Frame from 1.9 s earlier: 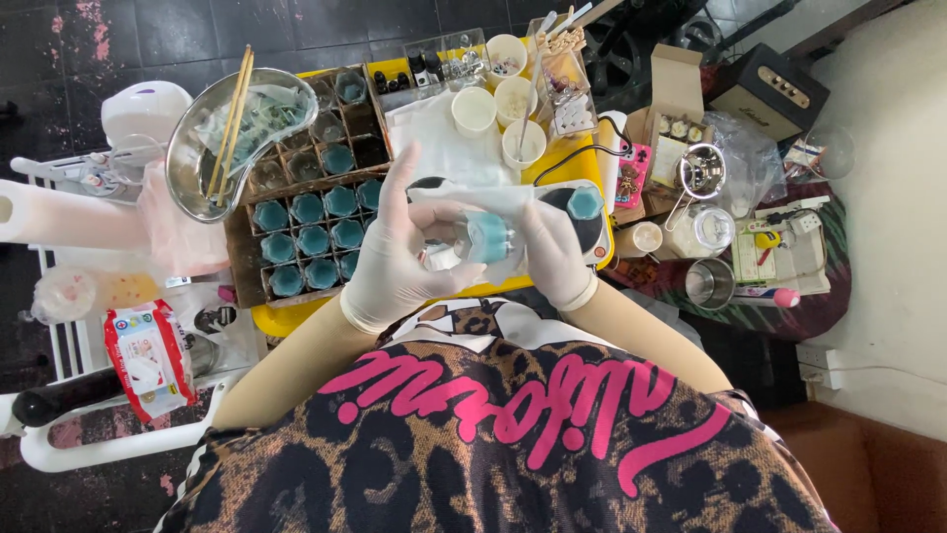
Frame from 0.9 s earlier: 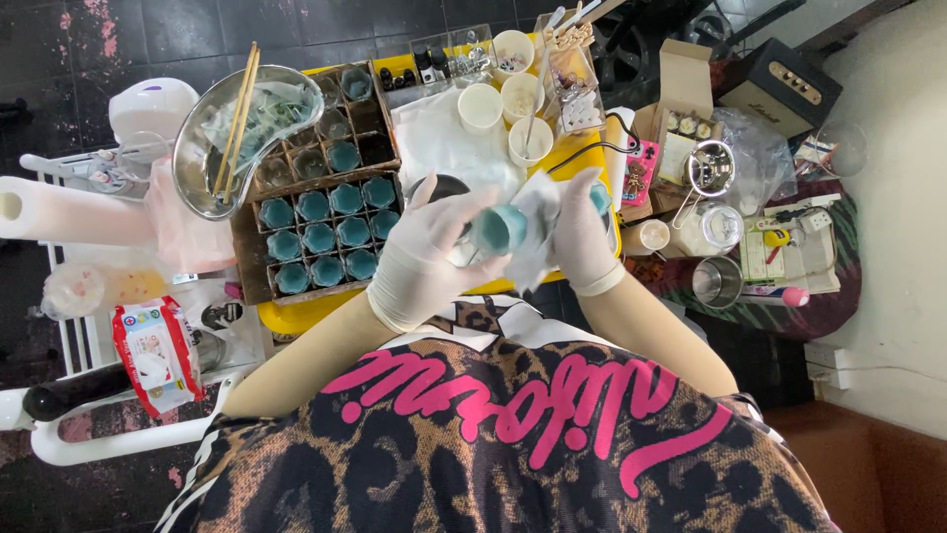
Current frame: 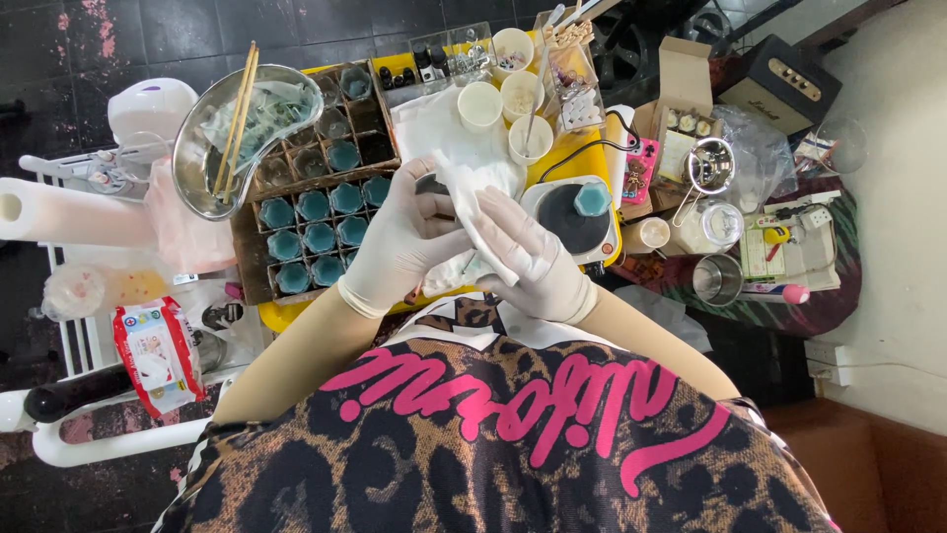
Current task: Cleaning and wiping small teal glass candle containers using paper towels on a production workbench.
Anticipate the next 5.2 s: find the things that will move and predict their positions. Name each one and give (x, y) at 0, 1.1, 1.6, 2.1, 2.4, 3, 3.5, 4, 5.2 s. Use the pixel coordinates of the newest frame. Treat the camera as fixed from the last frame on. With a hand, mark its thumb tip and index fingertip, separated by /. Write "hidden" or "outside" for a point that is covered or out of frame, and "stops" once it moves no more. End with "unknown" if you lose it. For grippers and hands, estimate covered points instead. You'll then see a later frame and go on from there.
white paper towel: (471, 210) (664, 224) (718, 244) (695, 236) (687, 238) (658, 227) (635, 228) (637, 233) (511, 246)
teal glass candle container: (456, 219) (522, 215) (556, 204) (561, 201) stops
teal glass candle container: (343, 155) (343, 155) (343, 155) (343, 155) (343, 155) (343, 155) (354, 144) hidden (483, 222)
left hand: (471, 233)/(435, 161) (526, 239)/(518, 197) (551, 228)/(547, 190) (549, 225)/(559, 185) (552, 229)/(555, 172) (354, 159)/(327, 143) (366, 156)/(333, 151) (365, 160)/(335, 150) (492, 256)/(483, 196)
right hand: (485, 265)/(474, 215) (689, 235)/(691, 227) (760, 266)/(758, 251) (733, 253)/(727, 237) (721, 251)/(716, 239) (692, 235)/(684, 226) (676, 232)/(666, 230) (677, 226)/(665, 223) (521, 211)/(498, 204)

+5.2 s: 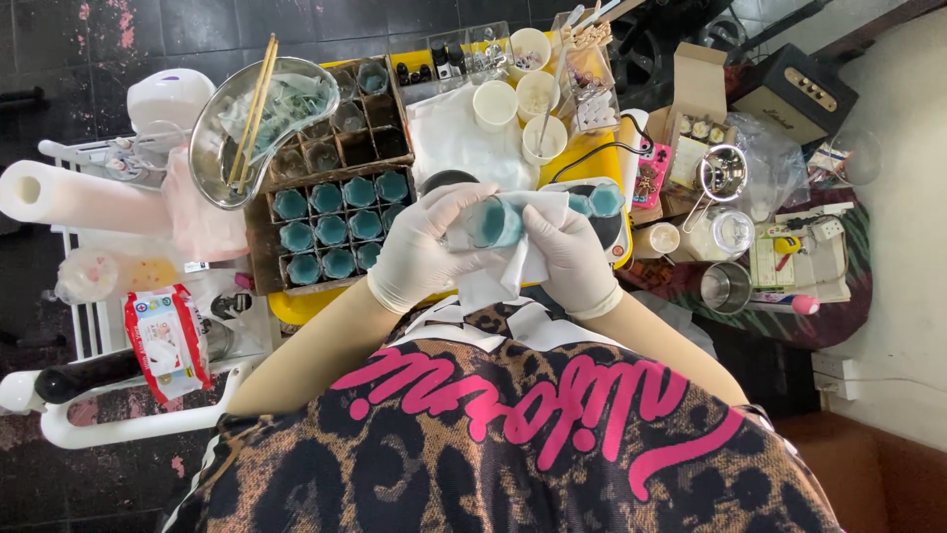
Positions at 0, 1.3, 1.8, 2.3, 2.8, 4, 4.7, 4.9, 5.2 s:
white paper towel: (518, 249) (508, 268) (511, 269) (511, 274) (507, 279) (543, 250) (568, 243) (571, 244) (578, 253)
teal glass candle container: (493, 224) (488, 199) (491, 205) (488, 208) (479, 206) (449, 192) (439, 173) stops
left hand: (499, 258)/(492, 198) (498, 215)/(479, 167) (489, 223)/(483, 175) (487, 229)/(486, 182) (479, 230)/(476, 182) (465, 212)/(449, 169) (445, 174)/(438, 155) stops
right hand: (529, 214)/(507, 207) (505, 283)/(493, 280) (509, 282)/(502, 280) (513, 284)/(516, 287) (520, 280)/(513, 275) (531, 262)/(530, 262) (520, 261)/(515, 226) (528, 266)/(517, 229) (538, 270)/(526, 234)

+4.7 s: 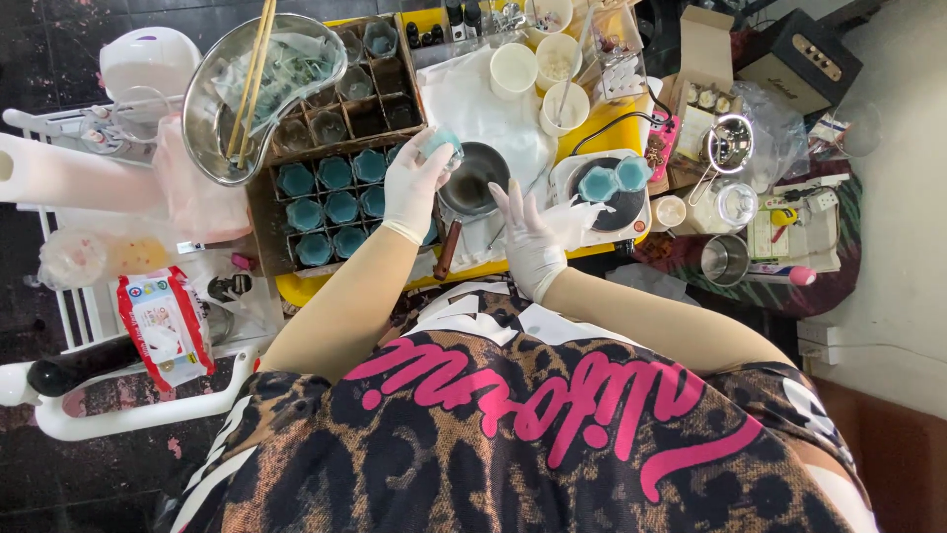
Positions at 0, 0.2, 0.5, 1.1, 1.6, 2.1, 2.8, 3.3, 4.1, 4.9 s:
white paper towel: (571, 222) (574, 223) (581, 232) (573, 238) (527, 236) (526, 252) (520, 240) (545, 241) (534, 232) (518, 196)
teal glass candle container: (441, 148) (443, 146) (443, 149) (444, 147) (452, 143) (457, 146) (481, 206) (478, 204) (483, 203) (483, 214)
left hand: (445, 149)/(436, 129) (444, 144)/(439, 128) (445, 144)/(441, 129) (445, 141)/(444, 128) (453, 139)/(453, 127) (456, 145)/(459, 129) (482, 226)/(481, 163) (486, 216)/(471, 150) (490, 228)/(483, 160) (485, 231)/(480, 200)
right hand: (521, 240)/(516, 204) (529, 245)/(518, 207) (540, 250)/(528, 212) (529, 242)/(526, 204) (526, 249)/(532, 243) (545, 225)/(511, 211) (510, 243)/(526, 248) (510, 247)/(525, 247) (539, 233)/(536, 237) (544, 205)/(535, 178)

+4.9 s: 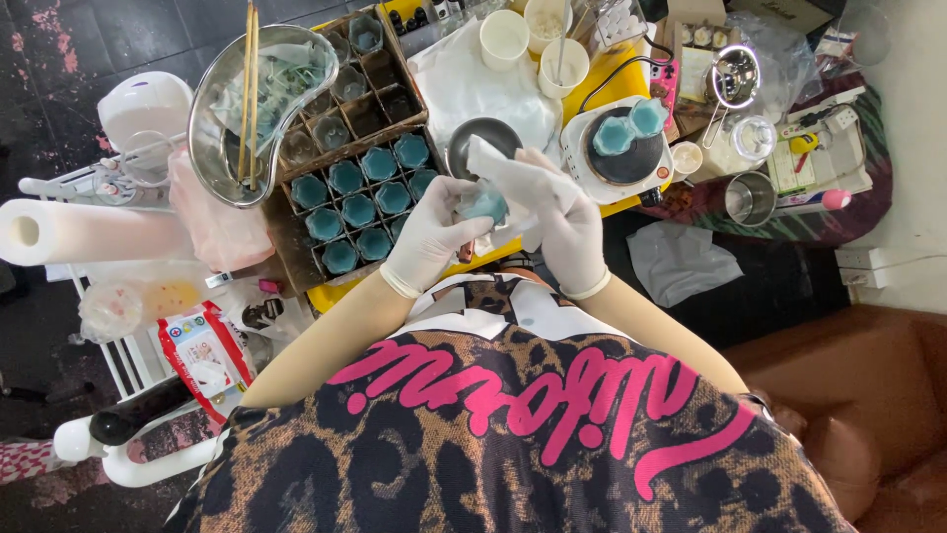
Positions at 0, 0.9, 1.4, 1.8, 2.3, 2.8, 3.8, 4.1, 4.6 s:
white paper towel: (515, 182) (513, 213) (509, 273) (521, 265) (510, 276) (546, 201) (680, 221) (681, 222) (669, 193)
teal glass candle container: (482, 207) (477, 220) (512, 231) (519, 235) (503, 242) (524, 230) (582, 163) (584, 162) (582, 169)
left hand: (486, 224)/(477, 193) (470, 240)/(466, 201) (510, 253)/(502, 211) (533, 270)/(513, 206) (526, 274)/(515, 210) (538, 258)/(528, 201) (570, 198)/(562, 154) (571, 195)/(559, 135) (568, 201)/(546, 128)
right hand: (543, 186)/(530, 161) (526, 244)/(507, 215) (549, 184)/(480, 199) (573, 173)/(496, 202) (575, 180)/(490, 214) (554, 193)/(540, 208) (728, 163)/(689, 188) (726, 161)/(684, 193) (686, 170)/(678, 153)

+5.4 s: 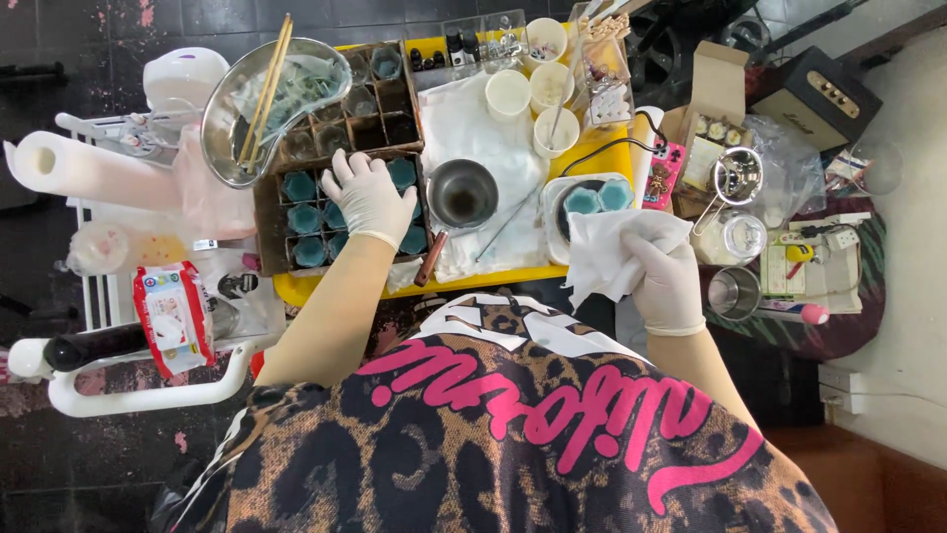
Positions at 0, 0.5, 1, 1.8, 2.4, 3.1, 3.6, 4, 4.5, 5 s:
white paper towel: (610, 252) (604, 260) (601, 258) (529, 218) (508, 219) (530, 203) (539, 231) (552, 274) (549, 263) (530, 253)
teal glass candle container: (400, 173) (400, 173) (398, 168) (486, 212) (486, 212) (523, 246) (494, 226) (481, 216) (498, 222) (497, 221)
left hand: (411, 188)/(376, 168) (420, 186)/(383, 166) (415, 180)/(386, 166) (475, 220)/(477, 190) (492, 233)/(487, 199) (525, 262)/(527, 222) (501, 243)/(490, 203) (497, 245)/(475, 183) (500, 243)/(498, 191) (498, 239)/(497, 188)
right hand: (632, 239)/(629, 224) (631, 247)/(629, 231) (629, 244)/(624, 229) (551, 219)/(537, 191) (531, 256)/(505, 221) (561, 182)/(500, 217) (555, 189)/(540, 213) (545, 235)/(533, 204) (532, 247)/(516, 200) (513, 253)/(508, 185)

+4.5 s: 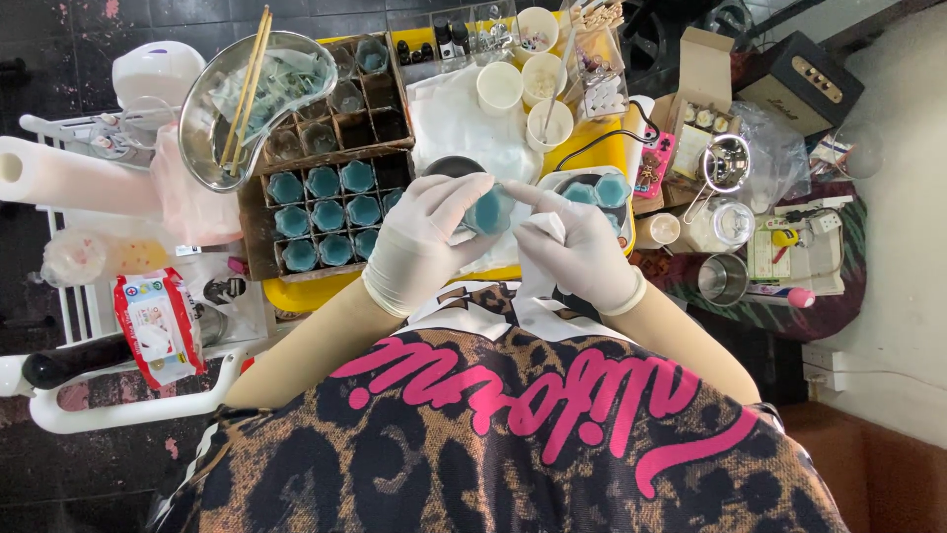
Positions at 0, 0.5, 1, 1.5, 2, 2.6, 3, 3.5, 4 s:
white paper towel: (540, 252) (520, 242) (519, 243) (550, 278) (529, 267) (537, 259) (539, 265) (506, 248) hidden
teal glass candle container: (488, 210) (488, 208) (489, 209) (487, 214) (501, 220) (496, 216) (451, 182) stops
left hand: (490, 233)/(487, 179) (488, 228)/(486, 176) (496, 234)/(491, 175) (500, 235)/(494, 180) (508, 247)/(507, 189) (505, 240)/(500, 183) (466, 198)/(451, 159) (455, 187)/(448, 163) (456, 186)/(451, 164)
right hand: (522, 235)/(504, 189) (503, 242)/(496, 173) (508, 244)/(502, 178) (559, 230)/(528, 220) (520, 255)/(517, 196) (529, 257)/(519, 201) (547, 240)/(532, 241) (505, 253)/(509, 194) (526, 268)/(518, 213)

